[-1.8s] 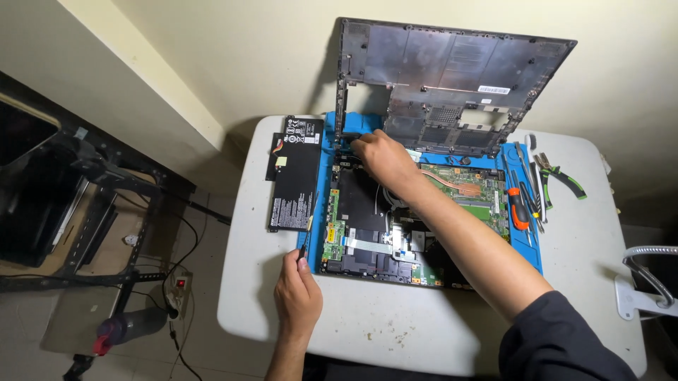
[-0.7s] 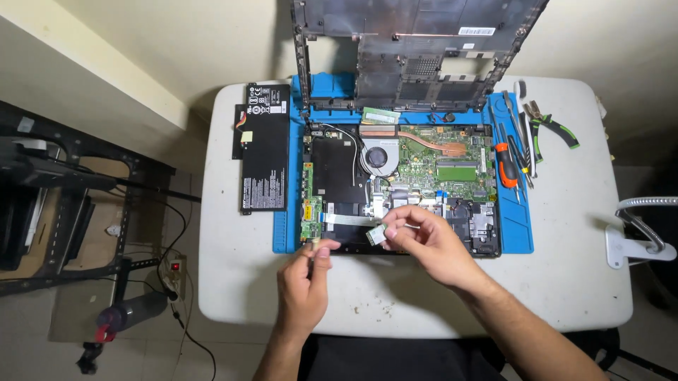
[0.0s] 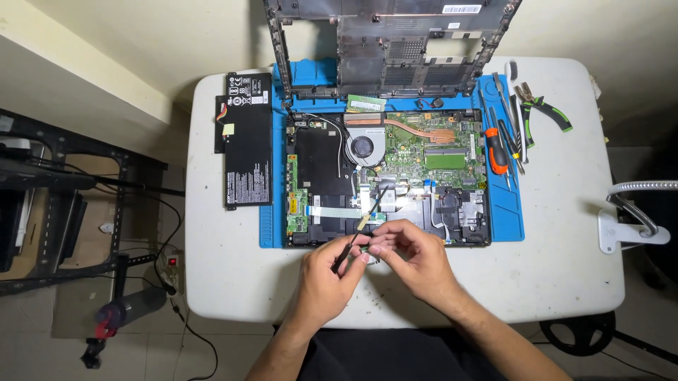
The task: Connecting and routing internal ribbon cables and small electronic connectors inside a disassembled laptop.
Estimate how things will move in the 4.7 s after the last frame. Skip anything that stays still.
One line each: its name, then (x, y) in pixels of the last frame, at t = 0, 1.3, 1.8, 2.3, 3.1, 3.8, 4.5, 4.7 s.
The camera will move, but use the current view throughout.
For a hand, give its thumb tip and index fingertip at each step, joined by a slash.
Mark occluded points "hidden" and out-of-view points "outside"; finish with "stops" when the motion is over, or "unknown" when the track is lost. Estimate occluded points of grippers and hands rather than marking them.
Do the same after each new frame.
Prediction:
black precision screwdriver with blue cap: (352, 239) (332, 164) (333, 158) (325, 156) (328, 157) (330, 156) (337, 155) (340, 157)
small wireless card with white label: (371, 255) (352, 179) stops
left hand: (364, 256)/(367, 240) (342, 183)/(344, 169) (343, 179)/(345, 167) (341, 175)/(341, 163) (341, 178)/(342, 167) (342, 178)/(344, 167) (347, 178)/(346, 174) (348, 180)/(347, 176)
right hand: (373, 250)/(377, 234) (364, 199)/(363, 173) (373, 195)/(371, 167) (372, 193)/(370, 167) (374, 189)/(370, 168) (374, 189)/(370, 168) (370, 197)/(366, 178) (368, 198)/(367, 181)

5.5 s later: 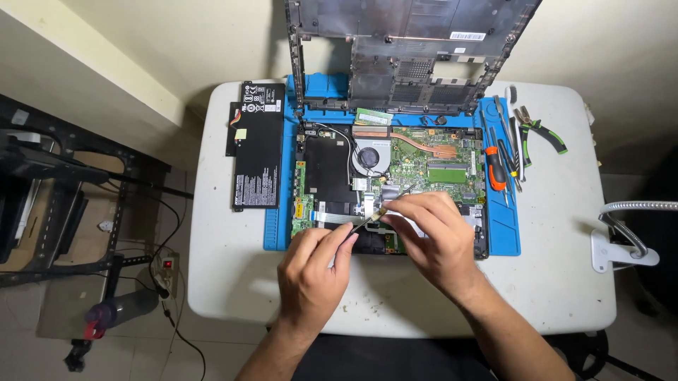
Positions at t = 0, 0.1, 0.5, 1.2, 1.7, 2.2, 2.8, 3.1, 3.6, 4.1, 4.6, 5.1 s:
black precision screwdriver with blue cap: (354, 230) (354, 229) (358, 233) (361, 241) (350, 238) (353, 252) (345, 252) (337, 253) (330, 250) (328, 254) (301, 244) (295, 208)
left hand: (352, 233)/(349, 225) (349, 232)/(347, 224) (353, 235)/(353, 228) (358, 246)/(356, 235) (342, 247)/(340, 236) (345, 261)/(344, 249) (325, 269)/(334, 248) (310, 262)/(308, 257) (298, 254)/(298, 254) (302, 263)/(295, 260) (272, 257)/(267, 255) (273, 216)/(268, 218)
right hand: (384, 216)/(387, 206) (386, 219)/(386, 208) (393, 222)/(385, 217) (391, 238)/(383, 231) (417, 221)/(418, 224) (417, 222)/(417, 222) (411, 226)/(407, 222) (409, 236)/(407, 231) (403, 235)/(401, 229) (404, 238)/(401, 229) (384, 233)/(383, 210) (354, 228)/(358, 189)

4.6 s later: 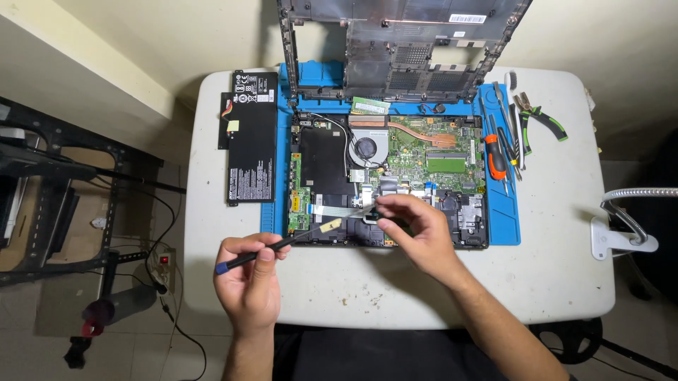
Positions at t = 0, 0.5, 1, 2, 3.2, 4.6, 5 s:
black precision screwdriver with blue cap: (297, 237) (289, 201) (301, 186) (312, 181) (305, 175) (306, 237) (306, 236)
left hand: (266, 251)/(262, 249) (267, 210)/(262, 211) (285, 184)/(284, 188) (300, 175)/(302, 177) (289, 173)/(290, 174) (268, 243)/(261, 239) (270, 242)/(264, 238)
right hand: (382, 223)/(380, 200) (351, 219)/(354, 179) (349, 219)/(356, 179) (348, 216)/(356, 177) (365, 197)/(370, 170) (392, 226)/(397, 217) (389, 226)/(392, 222)

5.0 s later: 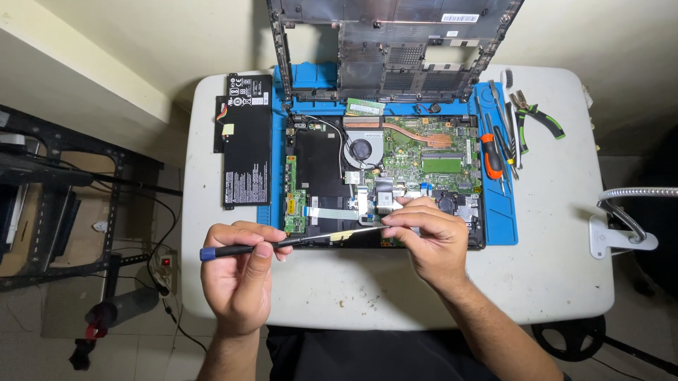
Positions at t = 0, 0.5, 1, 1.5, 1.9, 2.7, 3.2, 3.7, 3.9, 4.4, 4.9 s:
black precision screwdriver with blue cap: (300, 240) (296, 242) (283, 211) (294, 181) (303, 175) (313, 171) (326, 162) (307, 187) (307, 209) (312, 223) (316, 228)
left hand: (264, 247)/(257, 243) (269, 248)/(263, 243) (255, 219)/(249, 219) (282, 177)/(283, 178) (294, 169)/(294, 169) (308, 165)/(308, 166) (321, 162)/(321, 142) (289, 192)/(266, 180) (281, 216)/(259, 209) (281, 231)/(259, 222) (291, 245)/(268, 236)
right hand: (384, 228)/(387, 225) (378, 232)/(376, 229) (353, 227)/(363, 185) (344, 221)/(352, 179) (344, 218)/(351, 177) (342, 217)/(349, 178) (345, 213)/(352, 179) (371, 196)/(380, 184) (377, 201)/(386, 190) (394, 205)/(392, 198) (396, 203)/(393, 202)

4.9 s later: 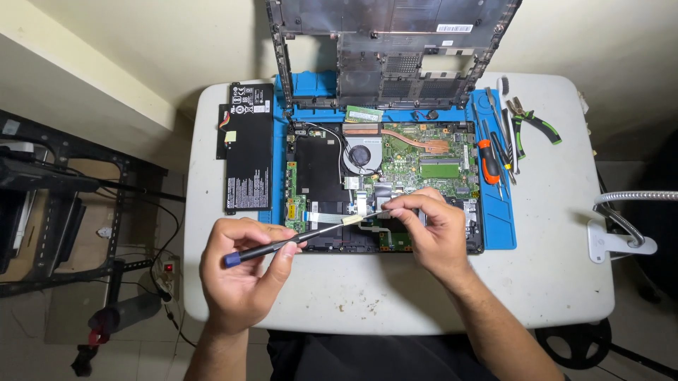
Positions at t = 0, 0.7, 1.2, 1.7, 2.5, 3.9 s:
black precision screwdriver with blue cap: (314, 233) (307, 202) (285, 174) (305, 176) (313, 176) (345, 184)
left hand: (290, 249)/(267, 240) (285, 209)/(287, 204) (273, 172)/(278, 169) (298, 172)/(294, 176) (302, 170)/(304, 173) (333, 159)/(341, 174)
right hand: (393, 208)/(390, 207) (396, 188)/(393, 168) (349, 216)/(346, 187) (349, 212)/(351, 186) stops

